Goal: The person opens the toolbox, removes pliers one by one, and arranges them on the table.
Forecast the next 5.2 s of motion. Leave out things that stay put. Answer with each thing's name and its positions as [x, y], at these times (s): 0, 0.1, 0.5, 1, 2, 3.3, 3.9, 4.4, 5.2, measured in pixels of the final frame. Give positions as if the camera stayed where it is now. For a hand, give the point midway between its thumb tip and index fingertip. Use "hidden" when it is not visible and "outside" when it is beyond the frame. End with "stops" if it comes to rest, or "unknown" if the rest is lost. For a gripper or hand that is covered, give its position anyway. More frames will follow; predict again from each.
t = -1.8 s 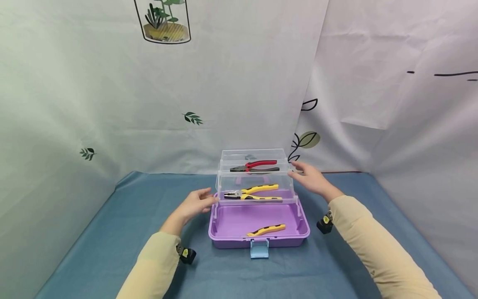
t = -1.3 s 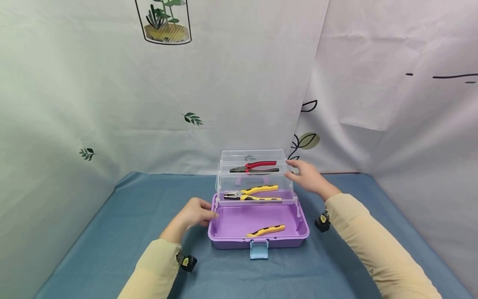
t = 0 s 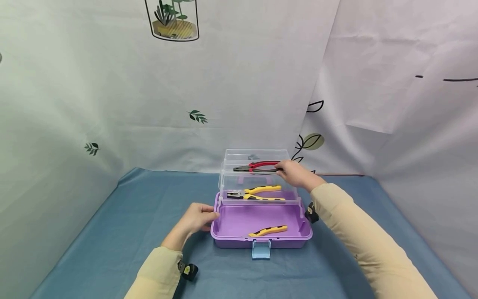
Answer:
red and black pliers: [257, 168] [258, 166] [259, 167] [259, 166] [260, 167] [260, 165] [262, 165] [268, 163] [276, 163]
right hand: [273, 171] [273, 171] [272, 170] [271, 172] [268, 167] [269, 170] [269, 170] [277, 169] [286, 171]

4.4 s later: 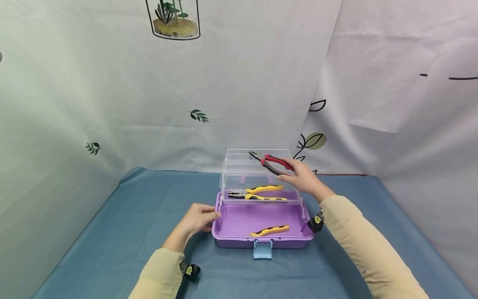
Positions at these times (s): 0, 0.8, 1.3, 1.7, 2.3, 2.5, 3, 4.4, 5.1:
red and black pliers: [270, 163] [278, 163] [285, 163] [292, 166] [299, 170] [303, 171] [309, 176] [317, 190] [319, 194]
right hand: [278, 168] [288, 171] [293, 173] [301, 176] [309, 181] [312, 182] [318, 187] [326, 202] [328, 205]

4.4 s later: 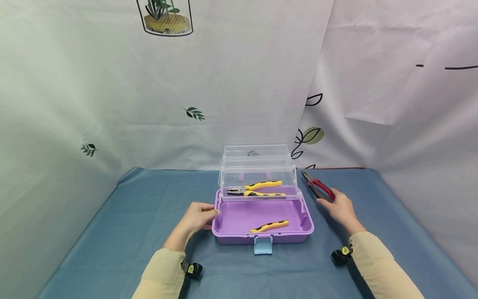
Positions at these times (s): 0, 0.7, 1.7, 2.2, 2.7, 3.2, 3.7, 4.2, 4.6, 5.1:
red and black pliers: [316, 185] [318, 189] [317, 193] [317, 193] [317, 193] [317, 194] [317, 194] [321, 213] stops
right hand: [324, 196] [327, 200] [326, 203] [325, 206] [323, 208] [322, 211] [322, 203] [317, 194] [310, 191] [305, 190]

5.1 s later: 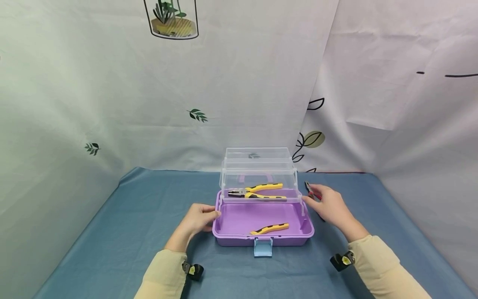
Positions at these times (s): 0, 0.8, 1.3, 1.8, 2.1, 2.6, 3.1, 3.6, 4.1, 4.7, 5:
right hand: [305, 193] [293, 191] [288, 190] [283, 190] [280, 190] [273, 192] [273, 190] [270, 192] stops

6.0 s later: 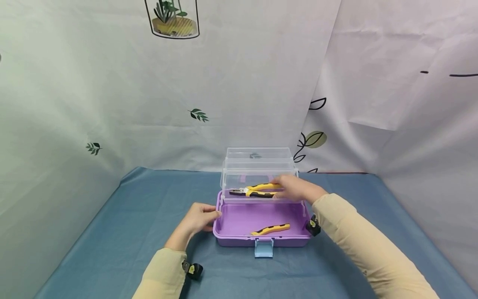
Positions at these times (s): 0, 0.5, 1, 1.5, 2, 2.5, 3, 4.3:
yellow and black pliers: [255, 191] [260, 190] [260, 191] [260, 190] [261, 190] [264, 191] [269, 190] [286, 188]
right hand: [269, 192] [273, 199] [274, 197] [273, 194] [273, 193] [276, 194] [282, 195] [300, 197]

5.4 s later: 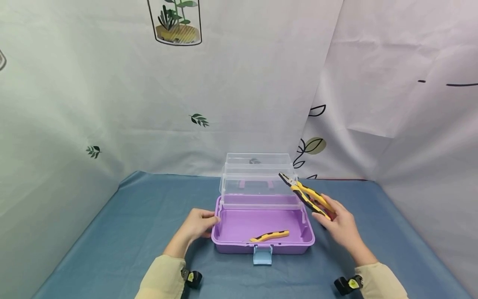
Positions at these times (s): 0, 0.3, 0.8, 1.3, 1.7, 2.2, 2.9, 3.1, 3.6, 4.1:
yellow and black pliers: [302, 193] [306, 193] [314, 194] [320, 193] [324, 193] [329, 192] [334, 194] stops
right hand: [316, 206] [320, 207] [327, 209] [333, 209] [336, 209] [341, 208] [347, 210] stops

